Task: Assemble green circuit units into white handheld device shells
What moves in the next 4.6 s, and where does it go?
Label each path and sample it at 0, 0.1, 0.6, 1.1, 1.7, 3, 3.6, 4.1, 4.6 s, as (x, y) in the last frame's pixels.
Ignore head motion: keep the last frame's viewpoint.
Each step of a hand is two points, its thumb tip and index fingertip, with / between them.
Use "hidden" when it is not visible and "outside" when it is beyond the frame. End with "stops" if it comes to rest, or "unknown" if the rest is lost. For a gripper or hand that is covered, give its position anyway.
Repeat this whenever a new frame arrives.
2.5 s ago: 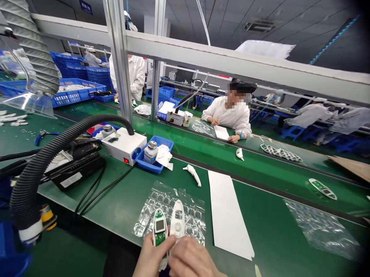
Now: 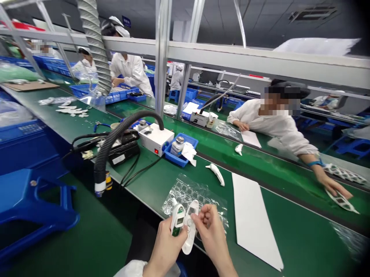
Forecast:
white shell with green circuit board: (177, 220) (170, 222) (108, 210) (109, 216) (110, 210) (150, 223) (183, 251) (217, 242) (227, 224)
white front cover with buttons: (190, 227) (183, 227) (150, 216) (120, 211) (126, 218) (156, 224) (189, 254) (222, 245) (231, 227)
left hand: (186, 224)/(186, 229) (179, 226)/(179, 230) (91, 202)/(104, 207) (88, 207)/(103, 218) (93, 201)/(105, 209) (154, 225)/(152, 213) (188, 252)/(188, 244) (237, 243)/(232, 239) (248, 222)/(245, 226)
right hand: (194, 212)/(200, 214) (182, 217)/(183, 218) (143, 207)/(135, 224) (109, 200)/(104, 221) (119, 206)/(110, 222) (147, 242)/(147, 224) (199, 245)/(187, 229) (244, 227)/(237, 222) (245, 210)/(244, 212)

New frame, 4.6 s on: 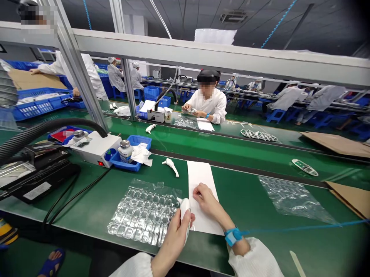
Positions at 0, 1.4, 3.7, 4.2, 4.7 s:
white shell with green circuit board: (184, 215) (161, 234) (185, 135) stops
white front cover with buttons: (187, 216) (162, 234) (185, 135) stops
white open device shell: hidden hidden (256, 156) (248, 156) (180, 164)
left hand: (189, 209)/(192, 212) (162, 212)/(174, 228) unknown
right hand: (195, 196)/(195, 198) (175, 211)/(175, 220) (242, 161)/(246, 160) (246, 158)/(248, 158) (186, 165)/(179, 167)

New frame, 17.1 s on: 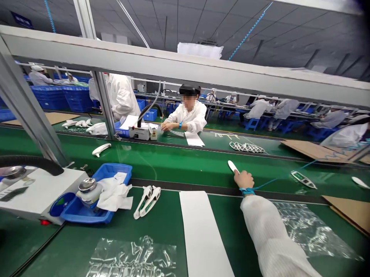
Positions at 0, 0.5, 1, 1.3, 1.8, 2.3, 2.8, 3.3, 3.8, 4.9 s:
white front cover with buttons: (234, 168) (206, 185) outside outside outside outside outside outside outside outside
right hand: (234, 171)/(239, 170) (214, 179)/(213, 176) outside (154, 275)/outside outside outside outside outside outside outside

